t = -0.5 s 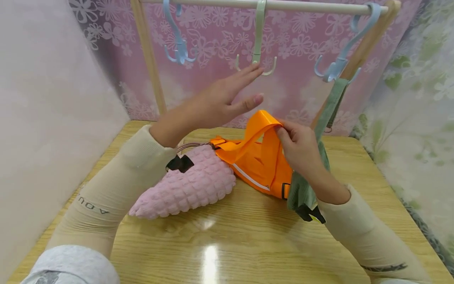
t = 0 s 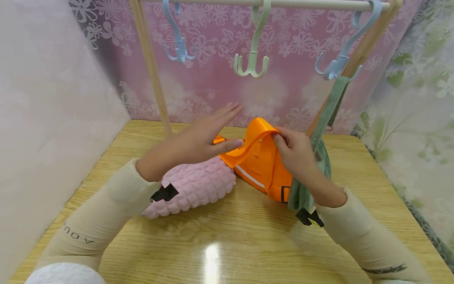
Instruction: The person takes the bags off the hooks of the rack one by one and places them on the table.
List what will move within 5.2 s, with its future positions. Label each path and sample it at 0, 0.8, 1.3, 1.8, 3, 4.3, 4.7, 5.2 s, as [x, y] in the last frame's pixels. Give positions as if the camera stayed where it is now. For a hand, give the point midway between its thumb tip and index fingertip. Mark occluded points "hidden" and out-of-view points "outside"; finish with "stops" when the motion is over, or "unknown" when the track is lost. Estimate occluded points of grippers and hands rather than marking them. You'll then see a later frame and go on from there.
orange waist bag: [258, 166] [259, 168] [260, 168] [260, 164] [254, 163] stops
left hand: [247, 125] [247, 158] [251, 156] [243, 139] [238, 126] [220, 188] [219, 192] [231, 189]
right hand: [275, 131] [275, 140] [278, 137] [286, 126] [296, 116] [256, 183] [250, 194] [251, 185]

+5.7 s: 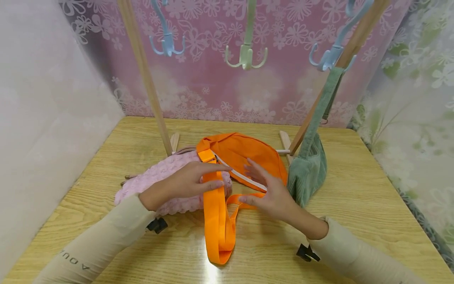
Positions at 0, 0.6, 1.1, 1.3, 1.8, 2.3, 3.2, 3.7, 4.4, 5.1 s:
left hand: [232, 177] [238, 156] [248, 136] [250, 132] [268, 116] [302, 92] [340, 29] [347, 16] [377, 2] [372, 5]
right hand: [247, 178] [251, 170] [261, 158] [266, 151] [287, 134] [300, 124] [323, 109] [353, 94] [347, 84] [333, 89]

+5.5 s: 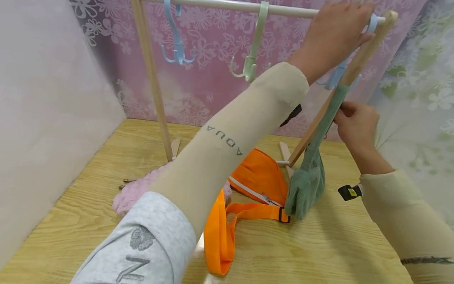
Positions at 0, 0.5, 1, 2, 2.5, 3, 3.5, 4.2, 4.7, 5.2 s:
green corduroy shoulder bag: [306, 185] [306, 185] [306, 185] [316, 185] [320, 175] [317, 167] [316, 172] [316, 188] [321, 196] [316, 203]
left hand: [374, 25] [378, 21] [376, 22] [378, 19] [379, 18] [377, 23] [378, 25] [373, 23] [357, 57] [337, 92]
right hand: [337, 104] [338, 105] [344, 103] [360, 85] [368, 76] [383, 63] [384, 66] [389, 71] [394, 83] [393, 102]

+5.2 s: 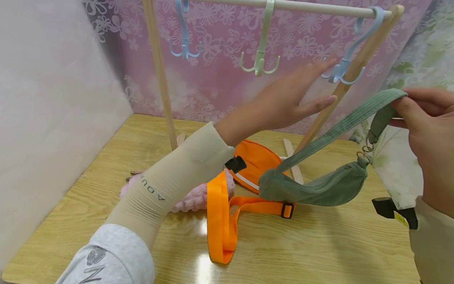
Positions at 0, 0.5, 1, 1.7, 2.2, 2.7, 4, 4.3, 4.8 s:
green corduroy shoulder bag: [317, 189] [318, 192] [317, 190] [314, 190] [313, 189] [302, 178] [282, 182] stops
left hand: [340, 83] [335, 142] [319, 163] [304, 150] [286, 149] [275, 136] [253, 148] stops
right hand: [399, 94] [395, 104] [392, 106] [362, 119] [334, 128] [316, 124] [284, 145] [281, 149] [276, 147]

